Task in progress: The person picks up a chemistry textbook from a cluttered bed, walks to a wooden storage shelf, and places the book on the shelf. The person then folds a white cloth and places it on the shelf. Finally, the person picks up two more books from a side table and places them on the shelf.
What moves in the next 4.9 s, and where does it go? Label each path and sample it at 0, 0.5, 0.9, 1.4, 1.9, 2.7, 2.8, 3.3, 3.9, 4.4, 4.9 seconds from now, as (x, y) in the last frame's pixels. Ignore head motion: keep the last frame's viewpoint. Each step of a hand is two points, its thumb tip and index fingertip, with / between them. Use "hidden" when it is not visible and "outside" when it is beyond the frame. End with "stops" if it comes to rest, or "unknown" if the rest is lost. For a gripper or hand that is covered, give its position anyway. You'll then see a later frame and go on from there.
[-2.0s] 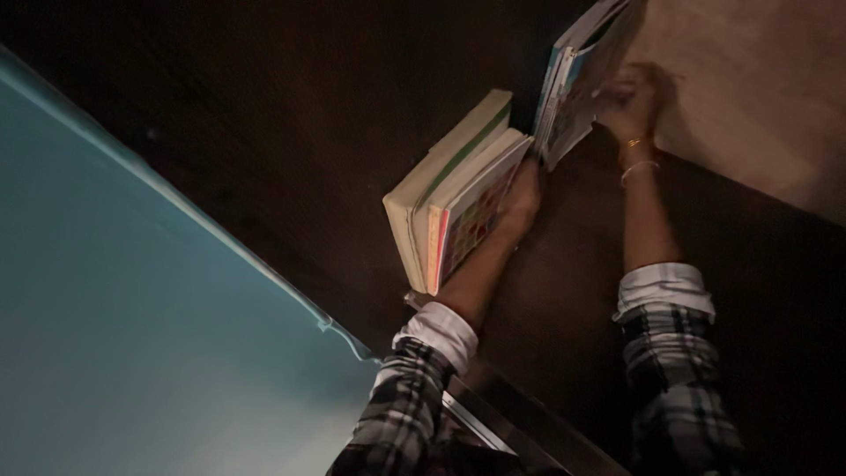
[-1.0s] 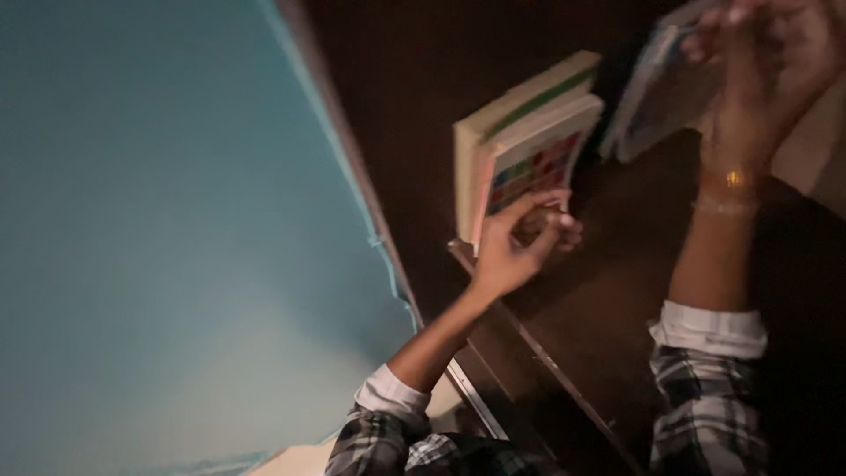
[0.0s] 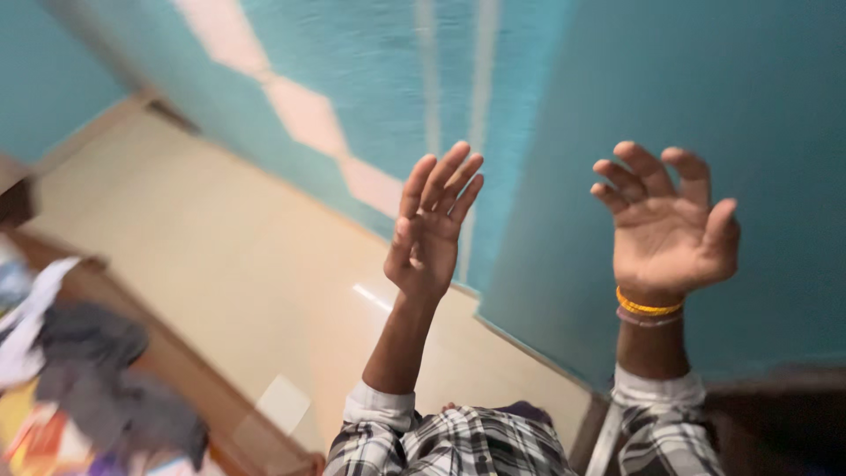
left hand: (405, 221)/(431, 157) (182, 233)/(191, 189) (17, 243)/(16, 202) outside outside outside outside outside outside outside outside
right hand: (735, 203)/(672, 158) (358, 97)/(318, 90) (149, 74)/(113, 83) (12, 88)/outside outside outside outside outside outside outside outside

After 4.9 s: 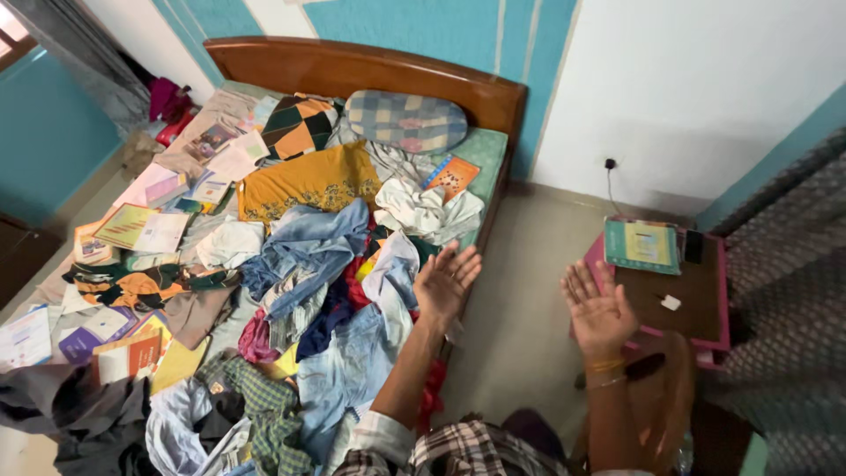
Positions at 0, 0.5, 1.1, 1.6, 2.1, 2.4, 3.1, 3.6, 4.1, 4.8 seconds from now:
orange chemistry textbook: (452, 177) (452, 177) (452, 177) (452, 177) (452, 177) (451, 195) (453, 208) (450, 164) (423, 167) (369, 243)
left hand: (431, 258)/(457, 246) (444, 164)/(462, 153) (452, 101)/(461, 93) (429, 99)/(429, 95) (421, 105)/(422, 116) (429, 135)/(436, 144) (456, 153)/(453, 157) (460, 112)/(451, 119) (456, 102)/(443, 116) (383, 170)/(359, 192)
right hand: (622, 286)/(600, 262) (611, 148)/(590, 137) (557, 52)/(538, 53) (479, 46)/(466, 55) (439, 96)/(434, 106) (434, 132)/(427, 132) (437, 142)/(429, 145) (452, 81)/(443, 87) (436, 71)/(427, 82) (355, 143)/(347, 160)

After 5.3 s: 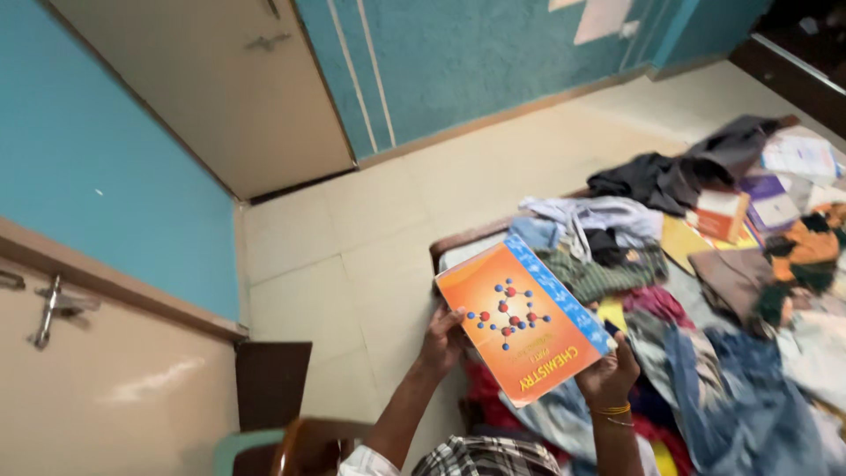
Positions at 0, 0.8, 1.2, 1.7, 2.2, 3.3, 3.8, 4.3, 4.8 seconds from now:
orange chemistry textbook: (524, 319) (444, 171) (474, 144) (521, 81) (591, 60) outside outside outside outside
left hand: (462, 310)/(466, 288) (331, 119)/(367, 116) (392, 76)/(409, 70) (463, 13)/(473, 7) outside outside outside outside outside
right hand: (623, 336)/(592, 316) (460, 136)/(462, 115) (523, 87)/(504, 83) (515, 29)/(530, 26) (590, 1)/outside outside outside outside outside

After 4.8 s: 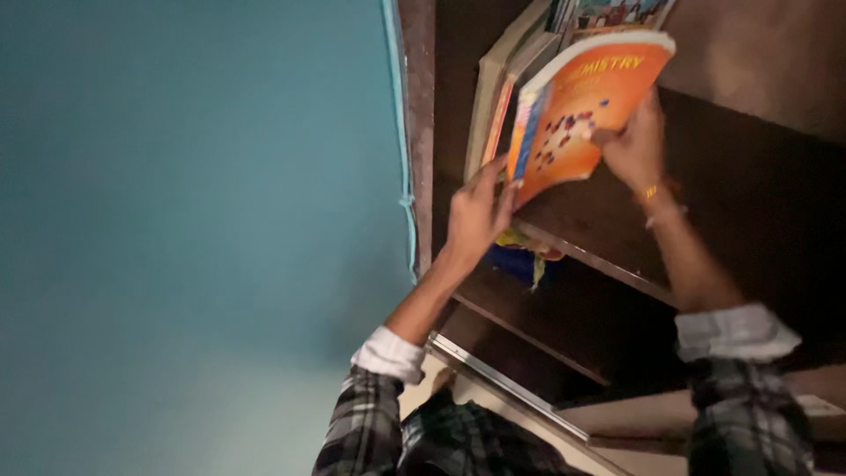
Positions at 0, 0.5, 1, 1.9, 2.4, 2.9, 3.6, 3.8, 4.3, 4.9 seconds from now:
orange chemistry textbook: (575, 116) (538, 19) (534, 11) (526, 46) (524, 40) (548, 29) (551, 13) (558, 27) (546, 73) (541, 71)
left hand: (516, 180)/(503, 153) (527, 82)/(511, 70) (531, 70)/(511, 61) (512, 123)/(494, 116) (507, 120)/(487, 110) (519, 117)/(498, 115) (524, 114)/(505, 118) (527, 124)/(507, 127) (499, 145)/(476, 139) (488, 148)/(478, 141)
right hand: (590, 129)/(619, 70) (550, 33)/outside (545, 40)/outside (538, 72)/(556, 17) (532, 68)/outside (554, 51)/outside (552, 36)/outside (558, 45)/outside (539, 87)/(582, 32) (574, 61)/(616, 17)

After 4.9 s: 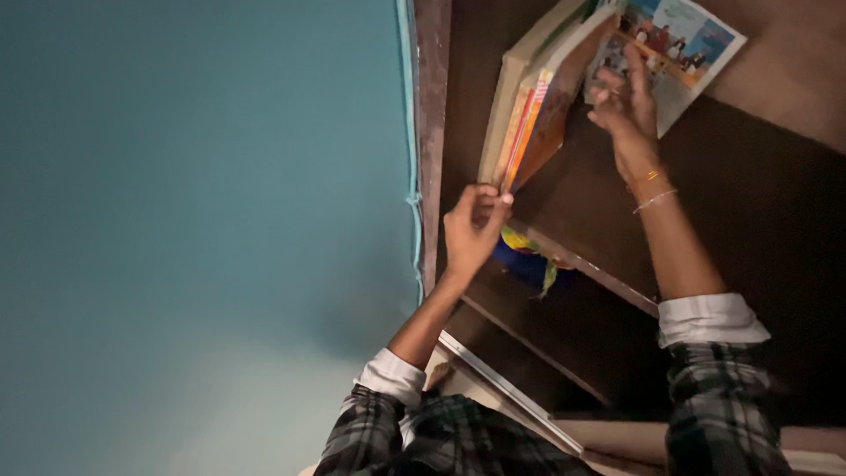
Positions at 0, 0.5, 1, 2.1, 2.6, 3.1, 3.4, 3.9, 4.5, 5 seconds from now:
orange chemistry textbook: (553, 103) (533, 88) (533, 88) hidden hidden hidden hidden hidden hidden hidden
left hand: (509, 198)/(497, 191) (448, 180)/(485, 156) (506, 207)/(544, 200) outside outside unknown
right hand: (591, 97)/(630, 46) (695, 172)/(633, 133) (735, 355)/(697, 300) outside unknown

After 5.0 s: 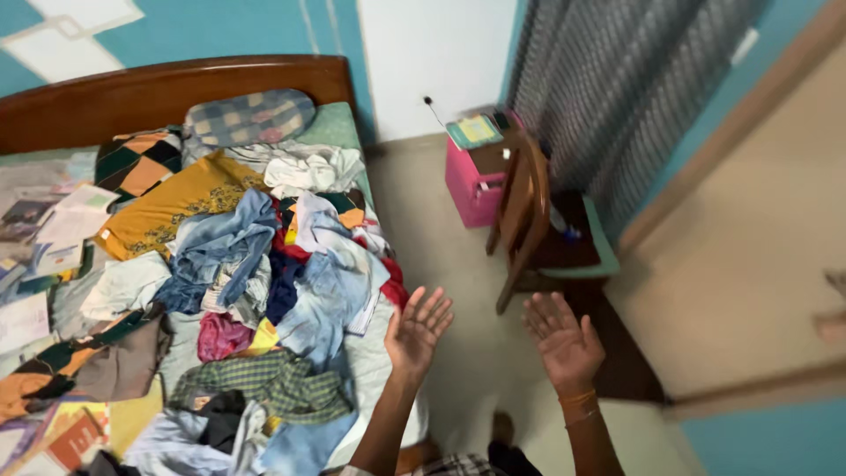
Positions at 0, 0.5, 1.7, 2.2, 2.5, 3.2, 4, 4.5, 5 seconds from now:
white cloth: (315, 169) (315, 169) (315, 169) (315, 169) (315, 169) (313, 152) (281, 121) (218, 48) (268, 51)
left hand: (397, 306)/(425, 288) (389, 239)/(407, 219) (302, 149)/(299, 135) (305, 112)/(300, 105) (303, 114)/(296, 111) (312, 130)/(312, 140) (277, 106)/(275, 109) (241, 64)/(245, 76) (227, 26)/(209, 36)
right hand: (589, 315)/(556, 293) (535, 188)/(507, 183) (364, 55)/(347, 63) (335, 32)/(322, 41) (306, 41)/(297, 51) (310, 107)/(301, 116) (241, 58)/(237, 58) outside outside

